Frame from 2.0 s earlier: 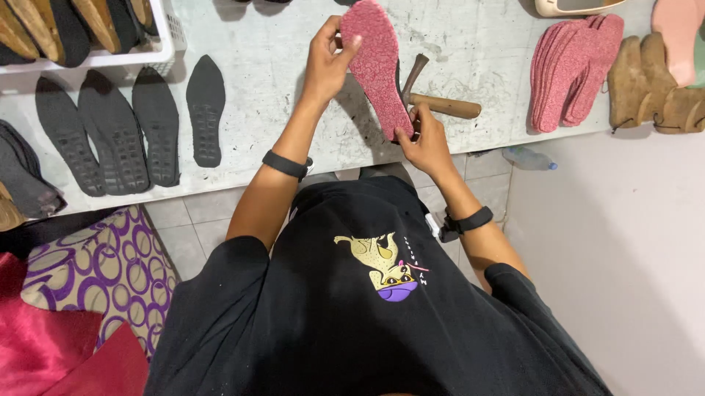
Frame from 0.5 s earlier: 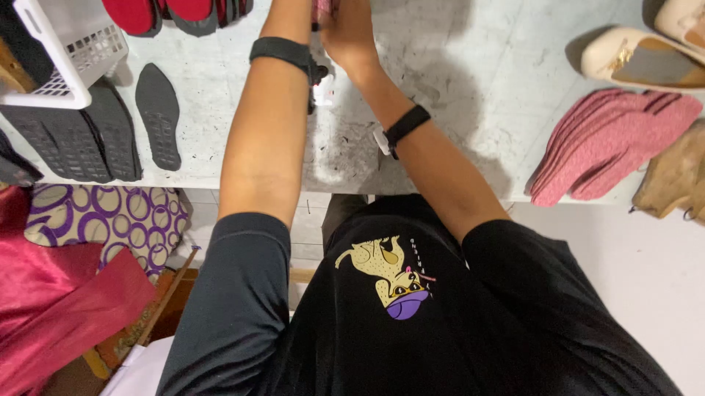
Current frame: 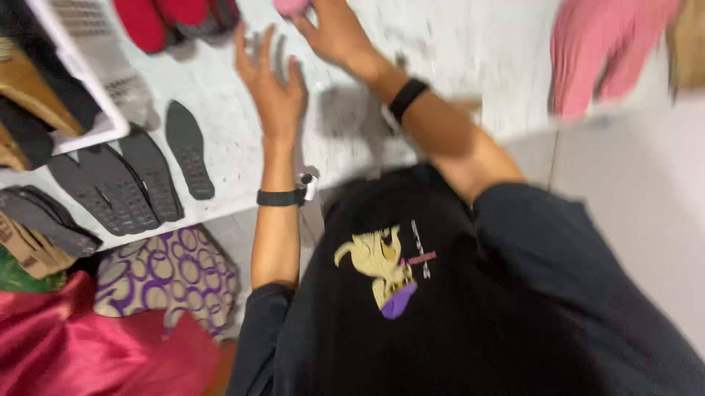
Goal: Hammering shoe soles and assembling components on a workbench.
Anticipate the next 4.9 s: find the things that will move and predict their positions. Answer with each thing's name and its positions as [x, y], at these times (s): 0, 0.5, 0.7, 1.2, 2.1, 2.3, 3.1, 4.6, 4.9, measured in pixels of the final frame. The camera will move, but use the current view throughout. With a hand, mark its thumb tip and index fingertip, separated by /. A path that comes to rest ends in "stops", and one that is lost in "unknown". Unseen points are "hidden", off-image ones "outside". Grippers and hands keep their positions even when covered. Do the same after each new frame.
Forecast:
pink insole with black sole attached: [291, 7] outside outside outside stops
wooden-handled hammer: [454, 107] [441, 113] [452, 126] [479, 138] [515, 108] stops
pink insole with tan underside: hidden hidden hidden hidden [653, 118] [603, 99] [398, 108] [412, 100] [415, 126]
left hand: [296, 60]/[276, 28] [288, 178]/[285, 159] [309, 177]/[306, 158] [522, 158]/[542, 139] [672, 152]/[687, 120] [645, 117]/[634, 88] [392, 125]/[369, 101] [404, 133]/[392, 100] [336, 156]/[310, 147]
right hand: [297, 14]/outside [472, 134]/[479, 129] [509, 166]/[526, 155] [612, 185]/[636, 174] outside [667, 157]/[683, 135] [419, 116]/[414, 82] [438, 103]/[431, 79] [405, 108]/[387, 76]

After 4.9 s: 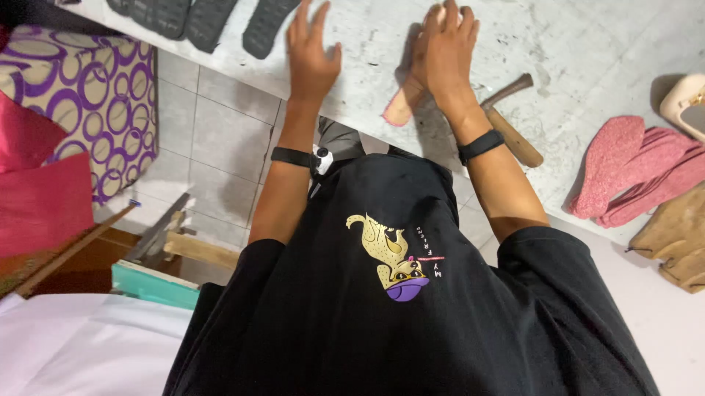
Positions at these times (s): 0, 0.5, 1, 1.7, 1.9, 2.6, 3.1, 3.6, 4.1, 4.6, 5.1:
wooden-handled hammer: [504, 128] [504, 128] [504, 128] [504, 128] [504, 128] [504, 128] [504, 128] [504, 128] [504, 128] [504, 128] [487, 158]
pink insole with tan underside: [408, 95] [397, 86] [397, 86] [397, 86] [397, 86] [397, 86] [397, 86] [397, 86] [397, 86] [381, 95] [414, 147]
black ribbed sole with red logo: hidden hidden [193, 8] [284, 67] [348, 112] [423, 111] [413, 110] [403, 100] [396, 86] [394, 99] [447, 130]
left hand: [337, 44]/[328, 3] [206, 6]/outside [193, 3]/outside [266, 82]/[267, 55] [351, 108]/[346, 100] [411, 110]/[412, 111] [395, 112]/[395, 98] [384, 118]/[389, 81] [375, 106]/[378, 71] [404, 91]/[407, 88] [461, 100]/[472, 101]
right hand: [423, 58]/[436, 12] [249, 6]/outside [195, 3]/outside [291, 72]/[304, 47] [348, 121]/[367, 92] [418, 135]/[432, 114] [415, 130]/[429, 109] [381, 126]/[415, 100] [366, 122]/[406, 98] [370, 130]/[412, 93] [488, 166]/[504, 149]

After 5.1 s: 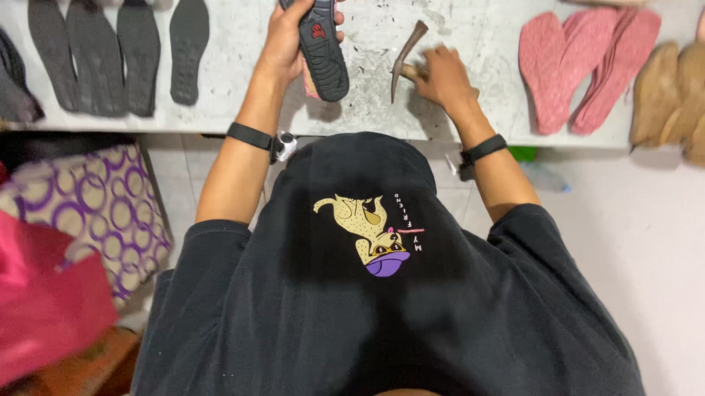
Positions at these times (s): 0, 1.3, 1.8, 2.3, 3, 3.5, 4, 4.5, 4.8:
wooden-handled hammer: [412, 70] [373, 39] [384, 77] [426, 66] [420, 50] [381, 39] [362, 31] outside outside
pink insole with tan underside: [310, 77] [280, 59] [314, 42] [349, 23] [378, 30] [317, 32] outside [329, 22] outside
black ribbed sole with red logo: [319, 35] [285, 26] [326, 5] outside outside outside outside outside outside
right hand: [416, 77]/[420, 51] [300, 77]/[313, 64] [340, 98]/[357, 105] [428, 85]/[441, 91] [449, 65]/[455, 64] [371, 53]/[382, 57] [338, 25]/[361, 45] outside outside

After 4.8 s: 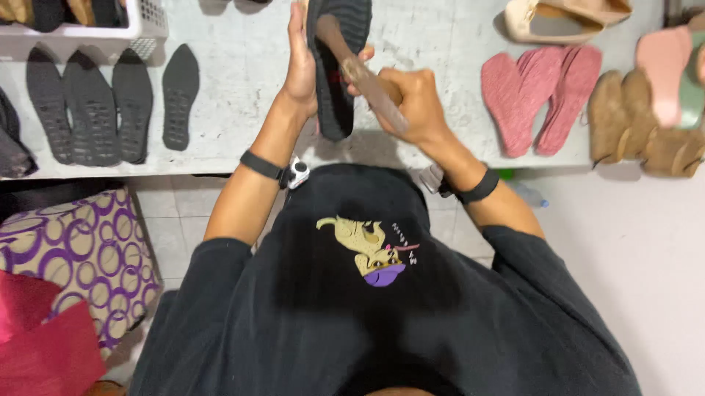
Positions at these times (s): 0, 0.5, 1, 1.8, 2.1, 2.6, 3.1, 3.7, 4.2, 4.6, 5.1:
wooden-handled hammer: [366, 79] [424, 42] [387, 83] [315, 126] [334, 128] [364, 72] [411, 89] [368, 144] [298, 162] [289, 171] [318, 128]
pink insole with tan underside: [307, 17] [346, 20] [331, 40] [266, 39] [243, 38] [256, 31] [339, 143] [320, 145] [299, 133] [281, 123] [257, 108]
black ribbed sole with red logo: [336, 57] [374, 62] [355, 73] [281, 74] [271, 80] [287, 82] [352, 88] [324, 97] [306, 85] [290, 75] [269, 61]
left hand: [289, 10]/[361, 31] [331, 31]/[395, 52] [315, 26]/[372, 29] [236, 26]/[308, 54] [223, 26]/[309, 58] [239, 30]/[327, 64] [302, 45]/[383, 56] [290, 43]/[323, 57] unknown
right hand: [367, 91]/[368, 93] [424, 59]/[426, 60] [382, 97]/[395, 95] [320, 141]/[332, 146] [325, 140]/[330, 141] [340, 100]/[353, 105] [401, 112]/[394, 95] [377, 156]/[385, 154] [309, 174]/[320, 176] [289, 185]/[294, 185] [322, 155]/[324, 151]

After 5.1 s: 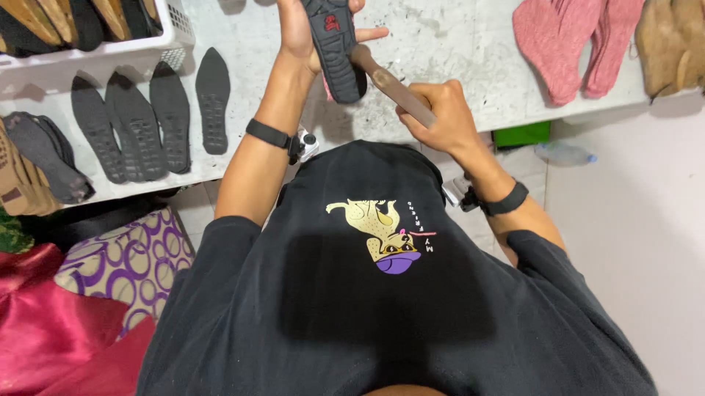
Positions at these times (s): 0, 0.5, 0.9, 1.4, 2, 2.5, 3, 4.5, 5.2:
wooden-handled hammer: [394, 88] [438, 45] [447, 0] outside outside outside outside [357, 3] [380, 25]
pink insole with tan underside: [327, 86] [385, 53] outside outside outside outside outside outside outside
black ribbed sole with red logo: [335, 35] outside outside outside outside outside outside outside outside
right hand: [402, 114]/[403, 110] [454, 58]/[460, 58] [463, 20]/[471, 21] outside outside outside outside [377, 42]/[378, 37] [392, 32]/[397, 27]

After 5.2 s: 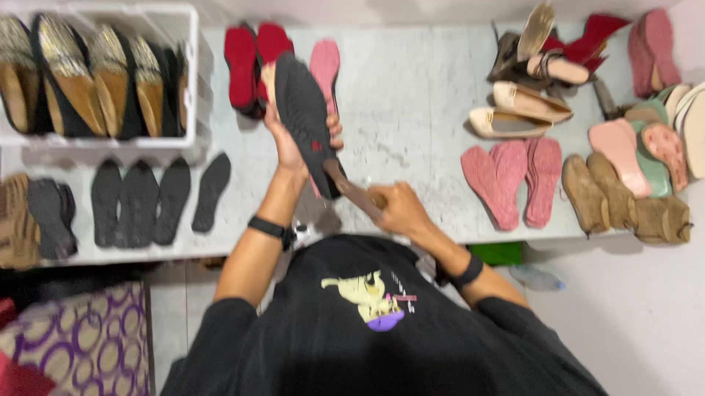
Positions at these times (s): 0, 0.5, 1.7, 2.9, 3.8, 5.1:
wooden-handled hammer: [357, 194] [368, 164] [302, 173] [361, 191] [349, 170] [262, 153]
pink insole with tan underside: [271, 86] [298, 102] [263, 112] [300, 109] [284, 179] [229, 194]
black ribbed sole with red logo: [306, 121] [328, 139] [282, 154] [325, 134] [288, 131] [247, 153]
left hand: [263, 93]/[329, 91] [284, 117]/[349, 116] [244, 124]/[311, 142] [283, 102]/[346, 108] [244, 109]/[307, 101] [206, 118]/[272, 136]
right hand: [365, 200]/[369, 196] [373, 179]/[375, 178] [309, 189]/[308, 182] [357, 208]/[358, 204] [352, 192]/[356, 189] [268, 183]/[258, 171]

